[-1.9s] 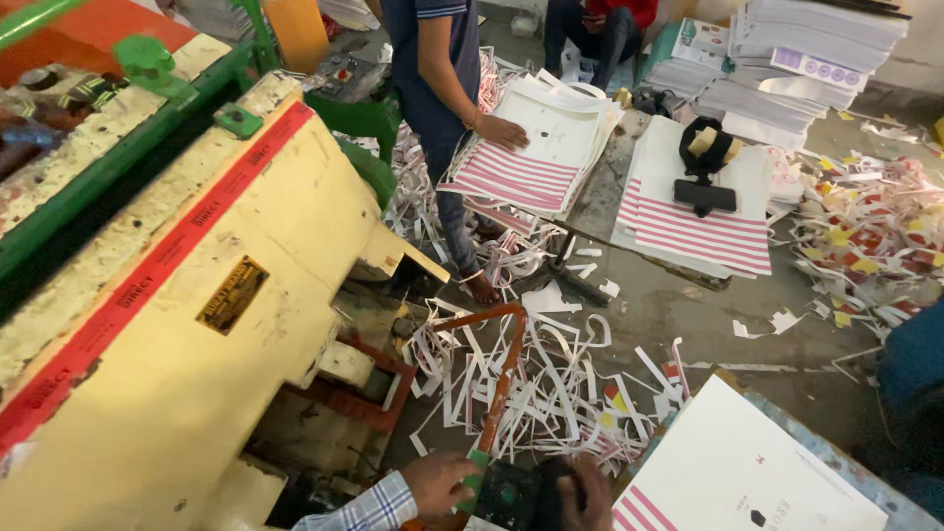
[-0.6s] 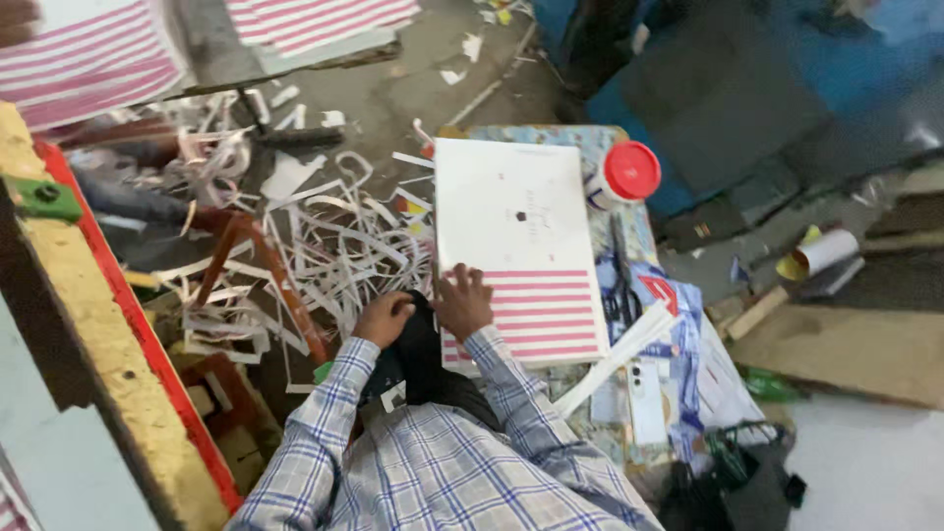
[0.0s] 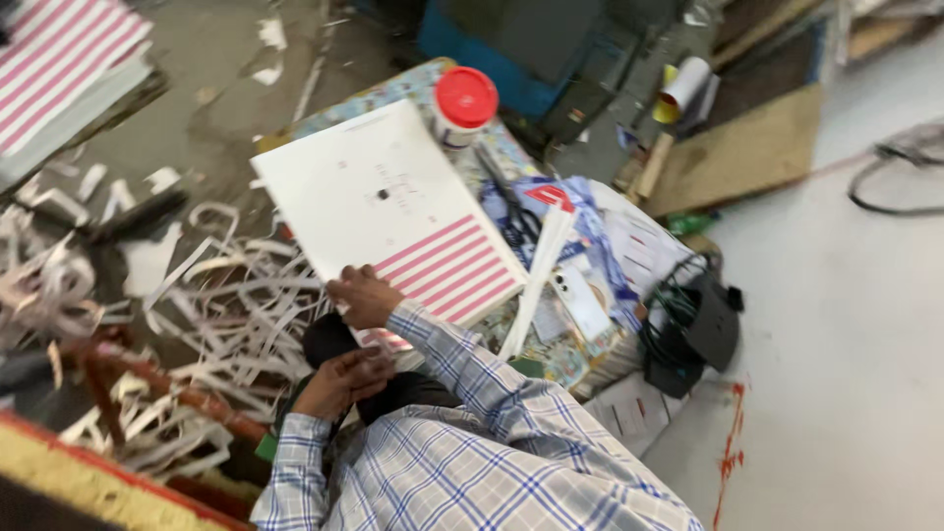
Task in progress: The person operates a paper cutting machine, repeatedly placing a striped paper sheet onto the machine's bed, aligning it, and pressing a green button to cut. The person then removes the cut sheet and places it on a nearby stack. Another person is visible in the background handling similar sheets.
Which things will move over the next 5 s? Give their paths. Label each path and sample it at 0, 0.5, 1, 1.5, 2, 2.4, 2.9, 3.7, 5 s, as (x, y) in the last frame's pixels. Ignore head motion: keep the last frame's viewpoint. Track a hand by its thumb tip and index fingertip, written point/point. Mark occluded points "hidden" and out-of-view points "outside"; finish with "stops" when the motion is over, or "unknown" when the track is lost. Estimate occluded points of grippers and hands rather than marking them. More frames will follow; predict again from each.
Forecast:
pink-striped printed paper sheet: (389, 229) (298, 284) (35, 508) outside outside hidden hidden hidden hidden
pink-striped printed paper sheet: hidden (375, 186) (375, 186) (375, 186) (375, 186) (375, 186) (375, 186) (375, 186) outside
left hand: (374, 367)/(381, 358) (184, 403)/(174, 394) outside outside outside (179, 466)/(190, 443) (267, 376)/(276, 365) (292, 300)/(300, 294) outside
right hand: (346, 317)/(330, 297) (376, 312)/(371, 300) (311, 357)/(295, 334) (291, 355)/(270, 332) (344, 281)/(334, 255) (352, 279)/(341, 263) (336, 272)/(331, 260) (349, 274)/(335, 258) (291, 349)/(276, 331)

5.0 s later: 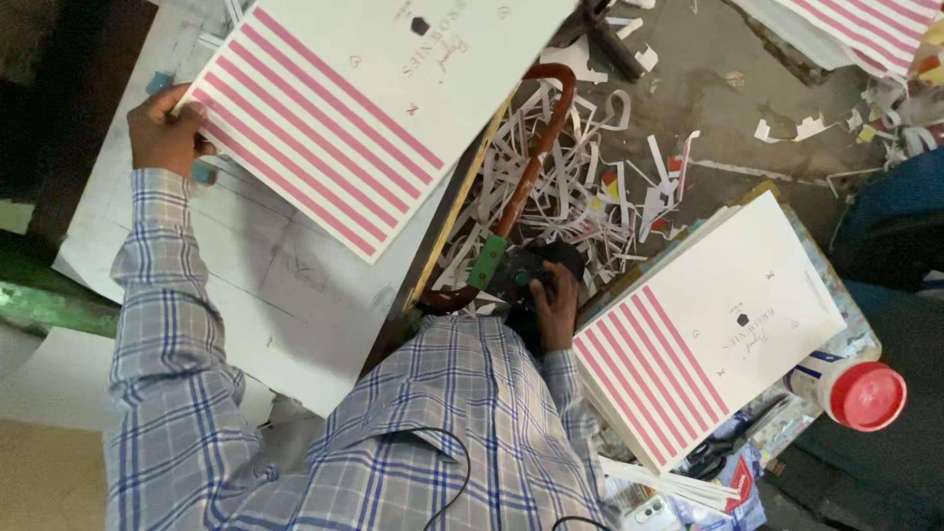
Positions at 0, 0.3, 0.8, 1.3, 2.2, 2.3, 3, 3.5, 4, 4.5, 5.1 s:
pink-striped printed paper sheet: (381, 81) (308, 59) (255, 54) (255, 54) (255, 54) (255, 54) (255, 54) (255, 54) hidden hidden hidden
pink-striped printed paper sheet: (708, 332) (708, 332) (708, 332) (708, 332) (708, 332) (708, 332) (708, 332) (645, 285) (343, 48) (293, 50) (236, 86)
left hand: (198, 104)/(198, 88) (172, 116)/(161, 108) (160, 53)/(144, 33) (464, 258)/(473, 246) (553, 308)/(555, 309) (561, 304)/(564, 306) (594, 363)/(590, 365) (535, 207)/(549, 205) (193, 106)/(182, 93) (145, 115)/(115, 111) (229, 171)/(247, 151)
right hand: (536, 282)/(551, 264) (523, 282)/(545, 257) (602, 296)/(628, 290) (601, 323)/(616, 319) (604, 324)/(615, 313) (596, 324)/(613, 319) (618, 322)/(635, 311) (636, 353)/(649, 344) (508, 290)/(536, 265) (508, 286)/(537, 260) (594, 330)/(619, 314)

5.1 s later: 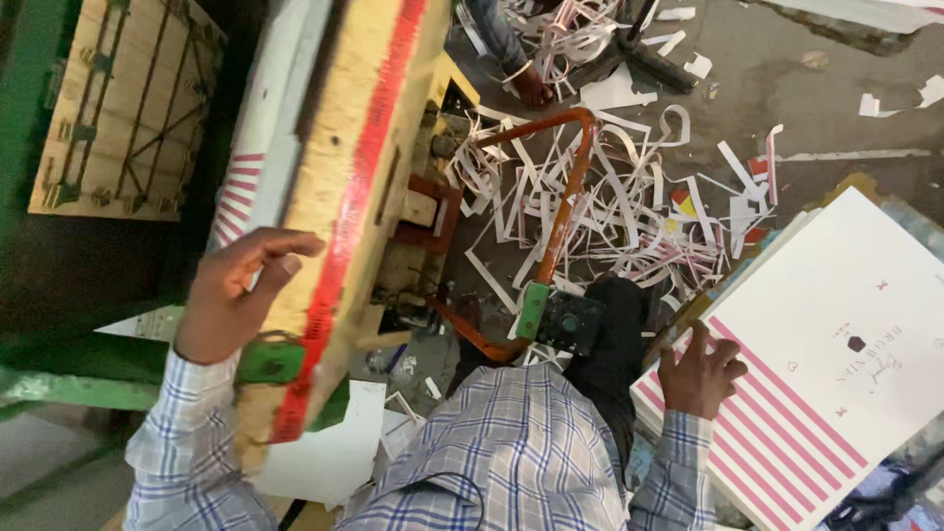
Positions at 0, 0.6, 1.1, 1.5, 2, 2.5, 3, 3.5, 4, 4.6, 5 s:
pink-striped printed paper sheet: (819, 361) (819, 361) (819, 361) (819, 361) (752, 332) (412, 136) (345, 159) (290, 182) stops
left hand: (292, 270)/(305, 252) (558, 362)/(564, 356) (614, 361)/(621, 361) (625, 364)/(634, 368) (625, 298)/(633, 299) (276, 204)/(281, 189) (252, 232)/(241, 234) (237, 195)/(235, 178) (498, 280)/(509, 274) (598, 336)/(603, 337) (642, 364)/(648, 367)
right hand: (671, 355)/(696, 333) (676, 347)/(694, 342) (679, 347)/(692, 335) (679, 350)/(690, 336) (708, 365)/(725, 353) (572, 317)/(586, 296) (556, 319)/(570, 289) (662, 338)/(694, 330) (666, 340)/(686, 318) (679, 350)/(704, 330) (683, 356)/(696, 338)

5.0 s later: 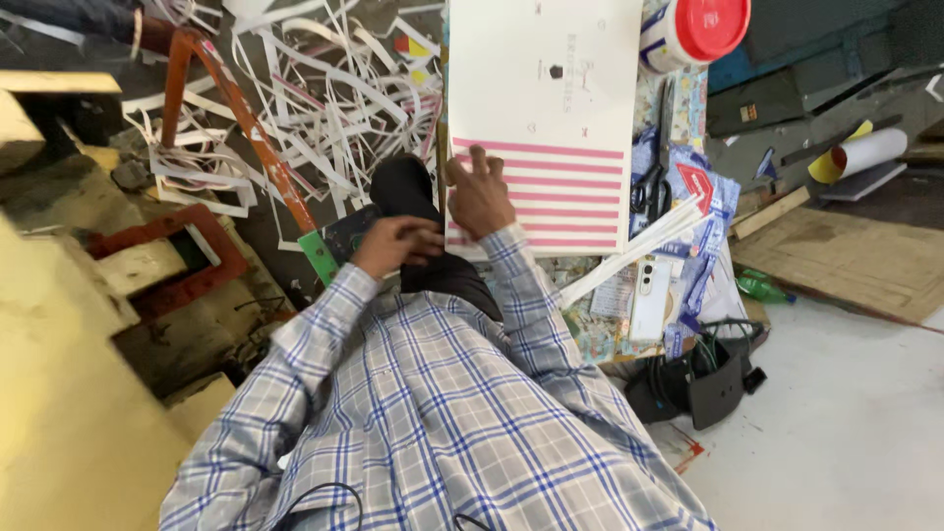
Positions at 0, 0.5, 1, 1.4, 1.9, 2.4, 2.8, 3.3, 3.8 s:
pink-striped printed paper sheet: (540, 111) (455, 95) outside outside outside outside outside hidden hidden
left hand: (427, 230)/(438, 226) (305, 125)/(310, 116) outside outside outside outside outside outside (312, 271)/(325, 257)
right hand: (456, 195)/(453, 171) (457, 196)/(460, 180) (351, 255)/(340, 217) (346, 249)/(335, 211) (344, 253)/(333, 218) (350, 253)/(337, 216) (352, 250)/(341, 216) (437, 209)/(442, 180) (442, 207)/(454, 180)

